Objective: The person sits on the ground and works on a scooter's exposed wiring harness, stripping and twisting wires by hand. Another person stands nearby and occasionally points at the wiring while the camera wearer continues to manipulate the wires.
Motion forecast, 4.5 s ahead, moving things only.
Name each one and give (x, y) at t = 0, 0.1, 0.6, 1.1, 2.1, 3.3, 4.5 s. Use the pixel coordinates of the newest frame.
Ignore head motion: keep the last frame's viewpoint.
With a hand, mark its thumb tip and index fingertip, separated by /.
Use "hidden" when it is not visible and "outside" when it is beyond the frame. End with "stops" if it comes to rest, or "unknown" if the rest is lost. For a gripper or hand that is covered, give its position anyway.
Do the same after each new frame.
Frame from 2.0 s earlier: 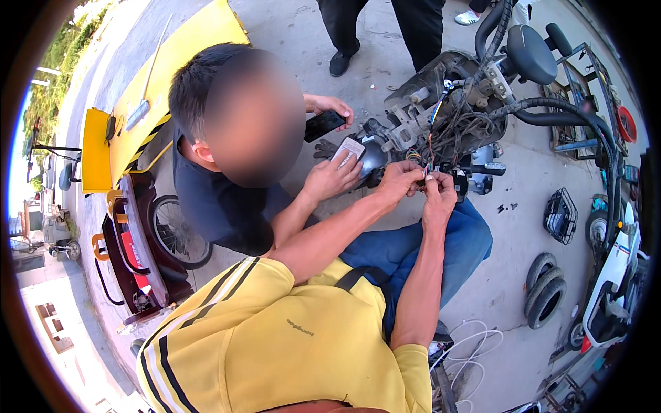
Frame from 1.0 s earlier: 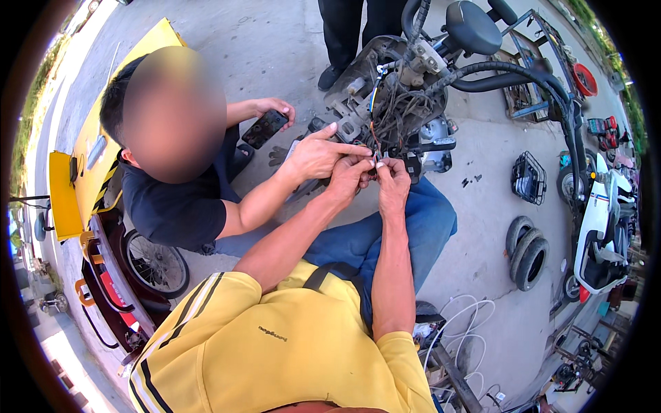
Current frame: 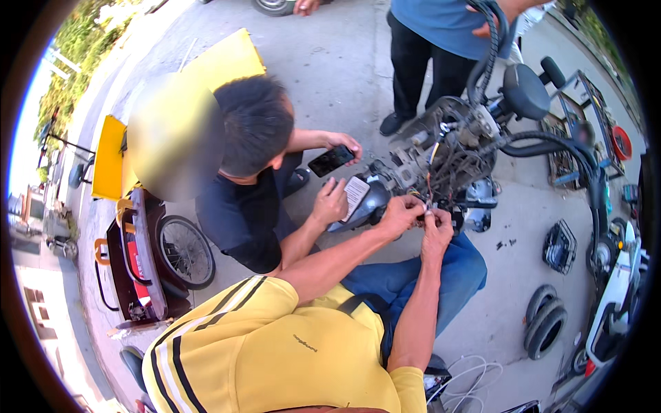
right hand: (429, 212)/(429, 212) (430, 211)/(431, 212) (428, 209)/(429, 209) (424, 210)/(423, 210) (423, 215)/(426, 212) (420, 218)/(422, 218) (423, 227)/(429, 225)

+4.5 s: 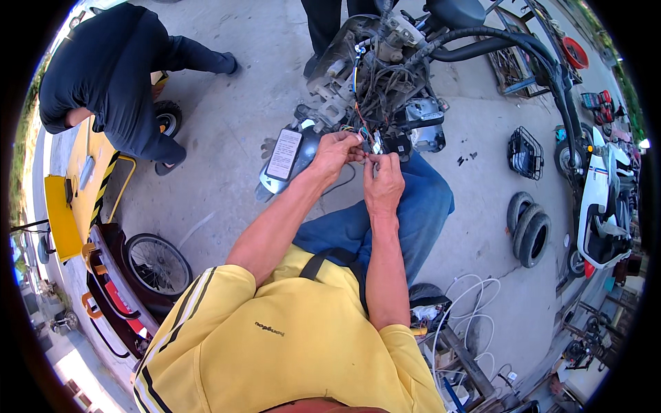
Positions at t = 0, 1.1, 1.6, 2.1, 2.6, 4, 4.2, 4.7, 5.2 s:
left hand: (359, 137)/(361, 141) (357, 136)/(361, 138) (358, 136)/(361, 140) (355, 142)/(357, 144) (357, 158)/(356, 160) (353, 160)/(351, 160) (355, 161)/(353, 162) (355, 160)/(351, 158) (354, 160)/(356, 156)
right hand: (369, 161)/(374, 158) (374, 159)/(378, 150) (371, 160)/(376, 143) (363, 160)/(370, 150) (363, 161)/(369, 152) (364, 159)/(372, 148) (363, 160)/(372, 147) (364, 158)/(377, 145) (369, 162)/(375, 153)

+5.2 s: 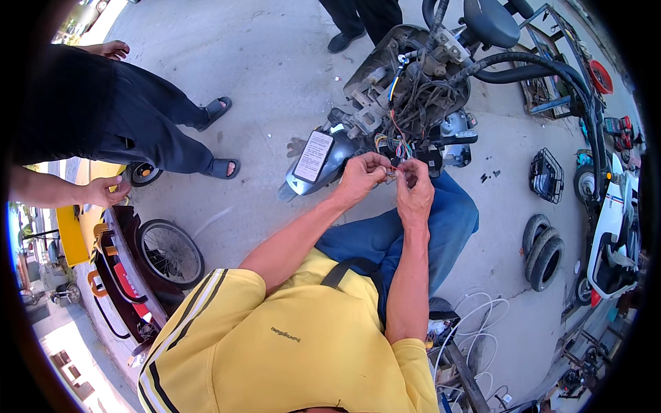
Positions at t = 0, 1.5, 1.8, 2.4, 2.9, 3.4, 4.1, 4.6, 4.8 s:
left hand: (385, 170)/(388, 166) (325, 178)/(323, 168) (382, 283)/(377, 276) (390, 281)/(386, 274) (388, 283)/(384, 277) (389, 279)/(383, 274) (314, 169)/(311, 153) (353, 201)/(356, 197) (369, 186)/(372, 186)
right hand: (401, 173)/(407, 165) (397, 185)/(398, 180) (398, 186)/(399, 180) (395, 185)/(397, 180) (397, 187)/(399, 182) (396, 186)/(397, 181) (394, 185)/(396, 180) stops

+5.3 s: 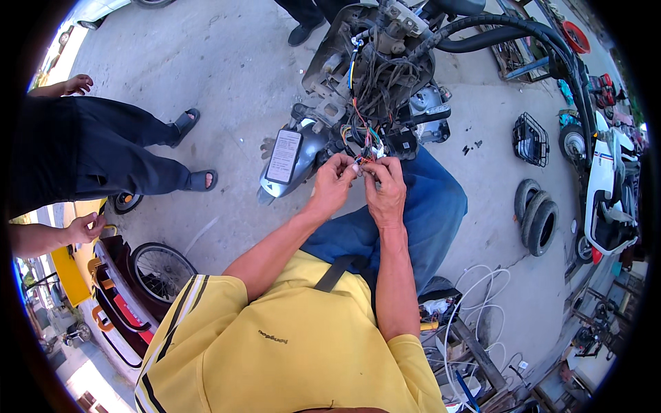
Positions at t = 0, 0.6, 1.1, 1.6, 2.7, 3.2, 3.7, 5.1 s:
left hand: (357, 165)/(357, 167) (350, 161)/(349, 161) (362, 167)/(359, 166) (363, 167)/(362, 167) (362, 169)/(360, 164) (361, 168)/(357, 166) (360, 164)/(356, 163) (347, 163)/(340, 159)
right hand: (368, 174)/(370, 168) (374, 168)/(381, 162) (372, 170)/(371, 162) (367, 171)/(369, 163) (368, 171)/(371, 165) (371, 170)/(372, 163) (370, 172)/(371, 162) (374, 164)/(384, 155)

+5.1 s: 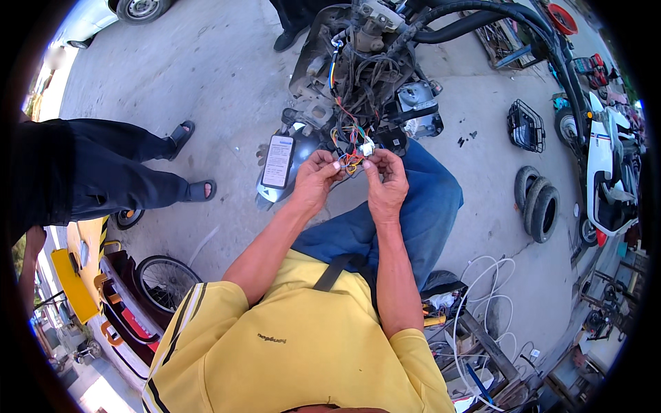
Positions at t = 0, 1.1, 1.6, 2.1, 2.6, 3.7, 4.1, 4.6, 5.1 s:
left hand: (339, 163)/(332, 160) (341, 165)/(335, 160) (340, 164)/(334, 160) (338, 164)/(333, 162) (341, 164)/(338, 159) (350, 166)/(342, 164) (351, 167)/(348, 168) (350, 168)/(348, 169) (346, 169)/(343, 166)
right hand: (366, 163)/(375, 153) (356, 167)/(371, 158) (348, 167)/(371, 154) (346, 165)/(368, 153) (350, 166)/(370, 153) (367, 168)/(373, 160) (367, 172)/(363, 162) (357, 172)/(357, 163) (354, 172)/(353, 166)

